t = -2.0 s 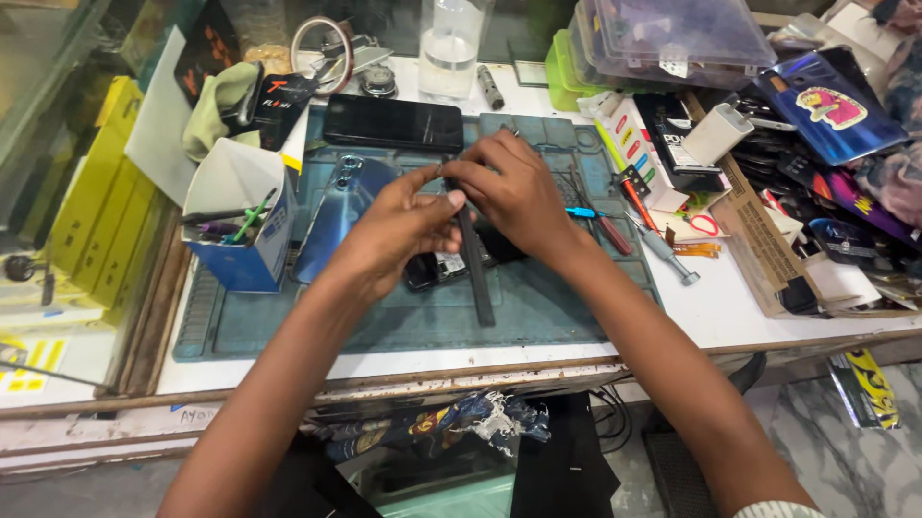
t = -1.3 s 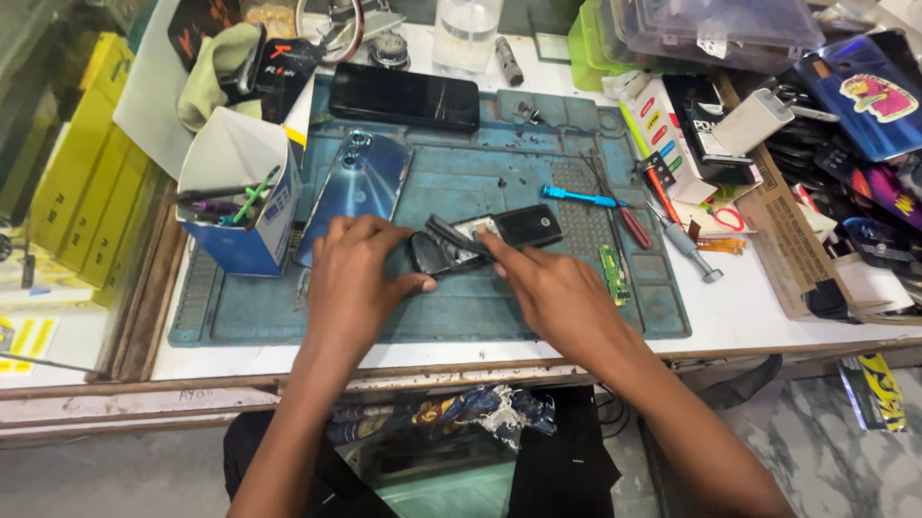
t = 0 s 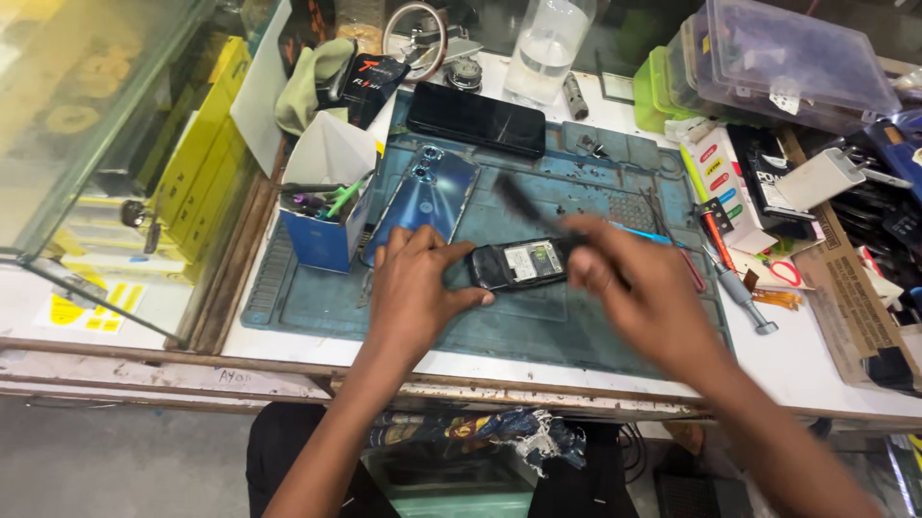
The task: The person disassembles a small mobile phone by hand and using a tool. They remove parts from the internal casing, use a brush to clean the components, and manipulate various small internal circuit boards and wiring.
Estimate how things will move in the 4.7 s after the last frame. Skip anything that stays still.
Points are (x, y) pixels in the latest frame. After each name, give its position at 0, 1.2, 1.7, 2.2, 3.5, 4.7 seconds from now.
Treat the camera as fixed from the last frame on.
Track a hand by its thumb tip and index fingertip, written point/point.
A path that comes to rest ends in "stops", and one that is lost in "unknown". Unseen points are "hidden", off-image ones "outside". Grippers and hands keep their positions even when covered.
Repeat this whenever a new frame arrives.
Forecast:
black cleaning brush: (565, 237) (299, 92) stops
small black phone with open back: (533, 260) (543, 259) (545, 262) (548, 266) (548, 266) (592, 255)
shiny blue smartphone: (426, 201) (426, 201) (426, 201) (449, 207) (452, 195) (424, 217)
small silver and black phone component: (595, 150) (595, 150) (595, 150) (595, 150) (595, 150) (627, 160)
left hand: (487, 303)/(469, 247) (490, 303)/(472, 246) (492, 281)/(469, 235) (465, 258)/(425, 189) (488, 241)/(431, 184) (570, 292)/(555, 236)
right hand: (569, 258)/(558, 223) (612, 178)/(605, 166) (783, 386)/(892, 377) (774, 434)/(852, 424) (674, 294)/(695, 259) (631, 171)/(641, 139)

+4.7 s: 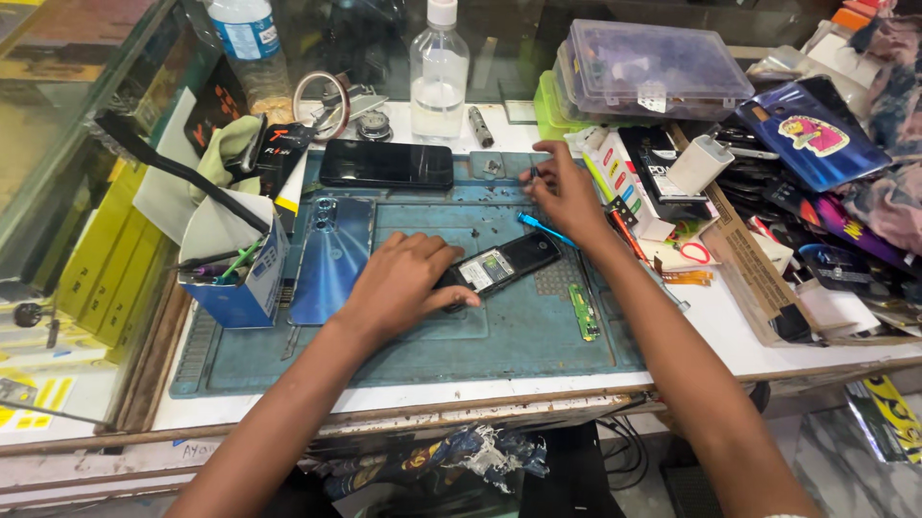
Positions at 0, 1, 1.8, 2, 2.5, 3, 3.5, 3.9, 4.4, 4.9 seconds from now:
small black phone with open back: (496, 268) (485, 269) (486, 268) (486, 270) (483, 267) (472, 258) (438, 239) (366, 211) (396, 234) (494, 325)
red-handled screwdriver: (583, 267) (583, 267) (583, 267) (583, 267) (583, 267) (595, 276) (605, 283) (560, 255) (514, 227) (597, 230)
small silver and black phone component: (532, 174) (491, 166) (492, 164) hidden hidden hidden hidden hidden hidden hidden
left hand: (477, 306)/(459, 257) (469, 313)/(453, 259) (467, 308)/(455, 259) (467, 307)/(455, 259) (465, 311)/(452, 252) (438, 296)/(445, 216) (425, 273)/(410, 205) (344, 250)/(303, 211) (377, 281)/(329, 234) (486, 371)/(459, 312)
right hand: (531, 183)/(533, 154) (489, 177)/(484, 162) (487, 164)/(488, 153) (486, 165)/(485, 153) (521, 157)/(514, 147) (580, 240)/(583, 226) (586, 257)/(587, 255) (490, 247)/(490, 259) (519, 192)/(512, 204) (610, 223)/(611, 210)

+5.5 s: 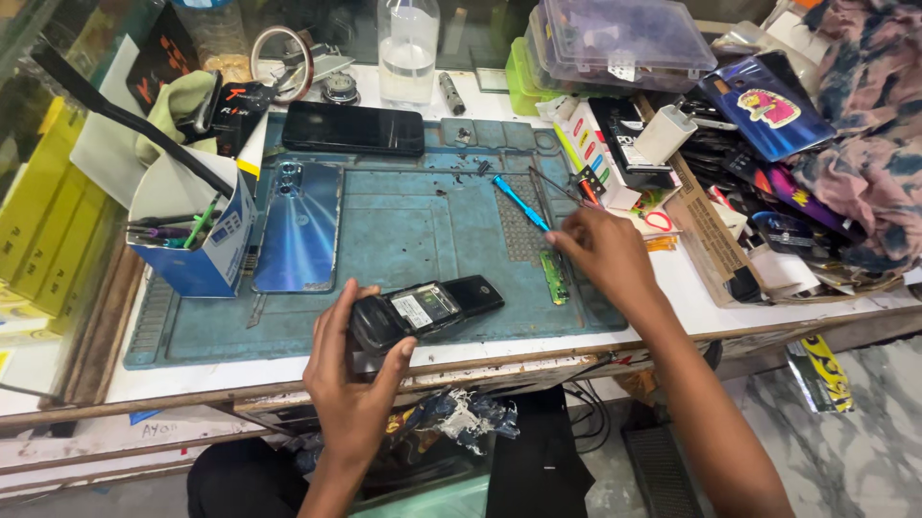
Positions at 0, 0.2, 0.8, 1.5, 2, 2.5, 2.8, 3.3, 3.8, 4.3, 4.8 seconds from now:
small black phone with open back: (428, 309) (431, 309) (427, 312) (361, 405) (363, 397) (380, 340) (389, 339) stops
left hand: (410, 338)/(351, 279) (415, 340)/(357, 282) (418, 347)/(356, 286) (371, 452)/(271, 403) (369, 449)/(279, 395) (360, 382)/(298, 328) (368, 380)/(303, 328) (372, 383)/(306, 327) stops
right hand: (550, 235)/(568, 232) (539, 216)/(559, 214) (559, 169)/(562, 165) (449, 300)/(409, 258) (450, 254)/(422, 208) (467, 179)/(474, 148) (461, 170)/(457, 157) (470, 173)/(439, 163) (482, 178)/(465, 174) (470, 182)/(460, 131) (463, 179)/(459, 120)

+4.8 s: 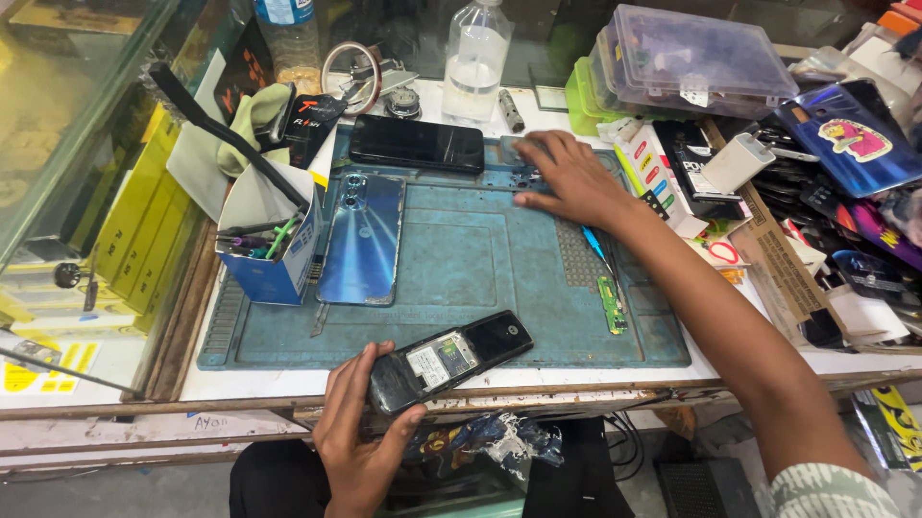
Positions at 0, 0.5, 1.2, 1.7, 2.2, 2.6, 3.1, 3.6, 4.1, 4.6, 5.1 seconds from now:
blue screwdriver: (596, 248) (596, 248) (596, 248) (596, 248) (596, 248) (596, 248) (596, 248) (596, 248) (596, 248) (596, 248) (545, 229)
right hand: (519, 199)/(519, 141) (516, 195)/(526, 130) (521, 196)/(536, 170) (527, 193)/(547, 178) (540, 198)/(549, 169) (535, 196)/(549, 180) (516, 198)/(541, 172) (530, 187)/(541, 180) (543, 194)/(518, 193) (531, 185)/(525, 173) (561, 230)/(559, 215)

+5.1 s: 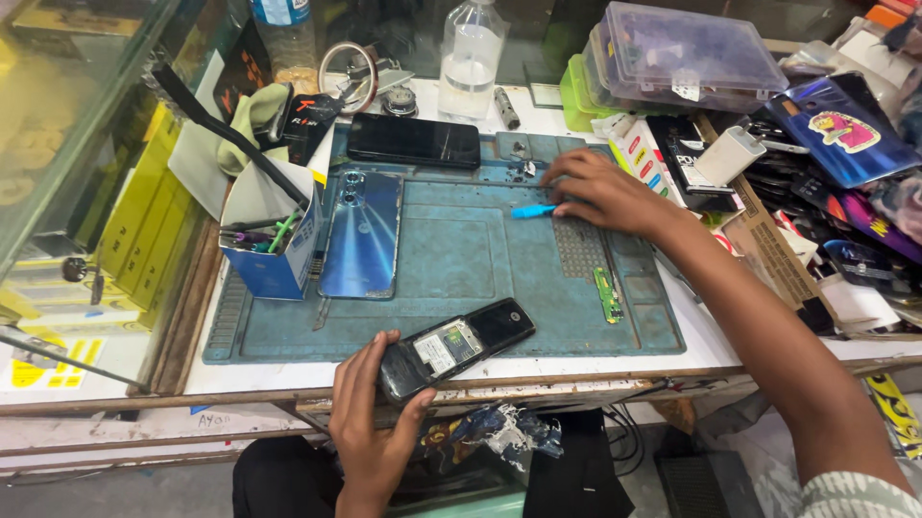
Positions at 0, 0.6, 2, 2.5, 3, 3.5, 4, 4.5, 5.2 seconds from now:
small black phone with open back: (455, 345) (454, 345) (453, 343) (450, 345) (450, 345) (460, 316) stops
blue screwdriver: (540, 211) (554, 191) (572, 226) (646, 260) (653, 285) stops
metal tweezers: hidden hidden hidden (600, 228) (602, 217) (577, 207) (575, 198) (573, 192) (573, 190)
left hand: (434, 388)/(381, 334) (432, 388)/(382, 334) (433, 386)/(381, 333) (432, 386)/(381, 333) (429, 388)/(377, 335) (437, 357)/(402, 311) (525, 239)/(521, 222) (527, 196)/(514, 183) (511, 175)/(519, 178)
right hand: (558, 221)/(556, 205) (573, 199)/(575, 189) (598, 228)/(601, 218) (648, 262)/(657, 256) (598, 232)/(618, 234) (593, 221)/(589, 202) (589, 203)/(591, 198) (587, 197)/(591, 195) (597, 196)/(593, 192)

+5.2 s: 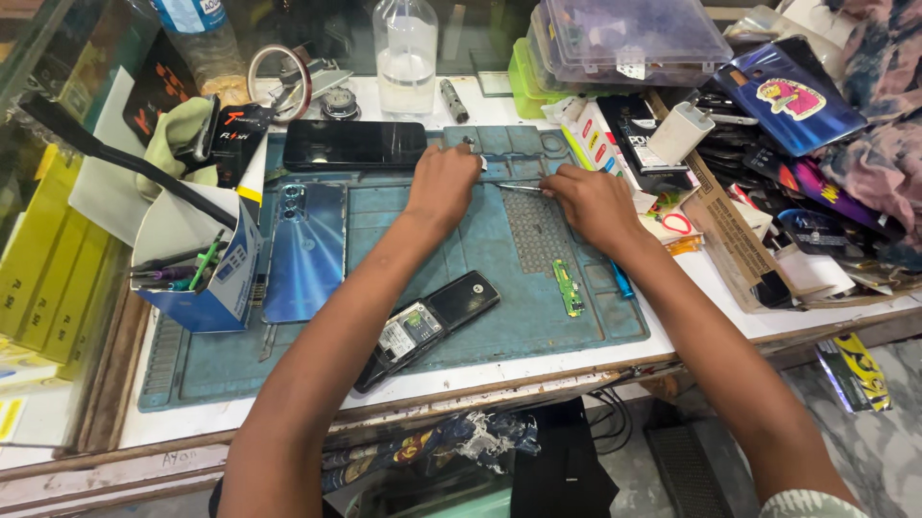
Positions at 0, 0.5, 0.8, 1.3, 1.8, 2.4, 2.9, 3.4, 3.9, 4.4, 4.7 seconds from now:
metal tweezers: (524, 187) (516, 184) (523, 187) (518, 184) (523, 192) (531, 194) (526, 189) (506, 194) (504, 183) (500, 186) (526, 162)
left hand: (462, 176)/(471, 177) (486, 185)/(474, 180) (487, 182)/(477, 183) (476, 182)/(478, 176) (479, 181)/(477, 185) (461, 172)/(472, 170) (463, 184)/(458, 183) (444, 165)/(452, 164) (457, 183)/(450, 183) (443, 189)/(453, 186) (477, 189)/(469, 178)
right hand: (549, 191)/(545, 187) (548, 190)/(539, 183) (549, 193)/(545, 186) (551, 191)/(540, 185) (553, 197)/(544, 188) (556, 196)/(549, 191) (549, 193)/(544, 186) (532, 199)/(525, 190) (541, 191)/(528, 183) (541, 197)/(518, 182) (545, 177)/(536, 165)

